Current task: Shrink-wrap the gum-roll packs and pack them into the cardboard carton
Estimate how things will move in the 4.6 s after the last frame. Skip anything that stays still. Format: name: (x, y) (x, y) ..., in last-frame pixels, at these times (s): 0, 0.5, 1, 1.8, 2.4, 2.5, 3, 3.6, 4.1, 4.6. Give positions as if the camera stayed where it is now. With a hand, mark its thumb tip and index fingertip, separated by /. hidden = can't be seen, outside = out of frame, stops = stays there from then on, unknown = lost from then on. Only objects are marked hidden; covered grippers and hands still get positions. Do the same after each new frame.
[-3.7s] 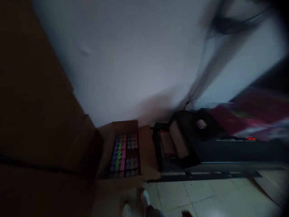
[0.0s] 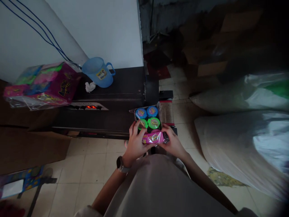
left hand: (156, 145)/(147, 132) (155, 144)/(147, 133) (155, 144)/(146, 131) (156, 148)/(148, 134) (153, 141)/(147, 132) (153, 141)/(146, 132) (154, 143)/(148, 132) (153, 142)/(149, 135) (152, 144)/(149, 133) (138, 128)/(140, 120)
right hand: (157, 140)/(160, 132) (158, 140)/(159, 131) (158, 139)/(161, 135) (161, 141)/(158, 130) (159, 139)/(158, 132) (158, 140)/(158, 132) (158, 140)/(157, 133) (159, 140)/(158, 128) (156, 141)/(152, 134) (151, 126)/(151, 120)

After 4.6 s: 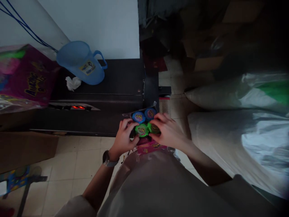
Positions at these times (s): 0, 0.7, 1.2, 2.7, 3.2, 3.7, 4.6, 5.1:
left hand: (136, 134)/(139, 126) (137, 135)/(138, 130) (148, 132)/(146, 129) (118, 173)/(121, 175) unknown
right hand: (152, 132)/(152, 125) (148, 131)/(149, 128) (164, 129)/(161, 126) (147, 130)/(148, 125) (147, 131)/(148, 125) (147, 133)/(148, 125) (164, 130)/(158, 124) (161, 128)/(158, 124)

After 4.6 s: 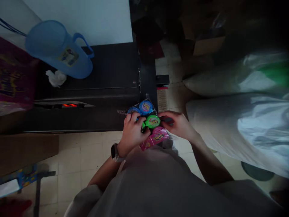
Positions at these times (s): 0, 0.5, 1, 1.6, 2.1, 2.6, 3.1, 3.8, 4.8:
pink gum-roll pack in clear film: (146, 124) (146, 124) (146, 126) stops
left hand: (147, 129)/(146, 122) (140, 132)/(140, 126) (128, 123)/(132, 111) (132, 121)/(130, 114) (135, 122)/(133, 112) (137, 121)/(131, 116) (137, 122)/(140, 110) (139, 118)/(143, 107) (141, 118)/(143, 104)
right hand: (163, 123)/(157, 118) (160, 122)/(157, 117) (152, 108)/(141, 111) (150, 112)/(141, 107) (150, 117)/(149, 107) (150, 119)/(149, 108) (154, 118)/(152, 108) (150, 118)/(148, 108) (152, 118)/(150, 107)

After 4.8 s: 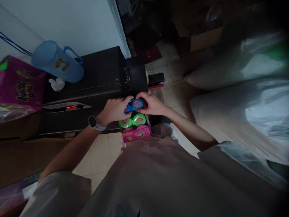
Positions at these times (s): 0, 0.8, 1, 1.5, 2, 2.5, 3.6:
left hand: (130, 112)/(132, 99) (127, 114)/(122, 103) (120, 116)/(117, 111) (124, 115)/(119, 115) (122, 112)/(120, 116) (122, 112)/(120, 118) (124, 121)/(123, 114)
right hand: (140, 110)/(136, 100) (137, 108)/(139, 96) (144, 107)/(141, 101) (140, 109)/(141, 101) (136, 107)/(135, 105) (134, 109)/(136, 108) (147, 115)/(143, 113)

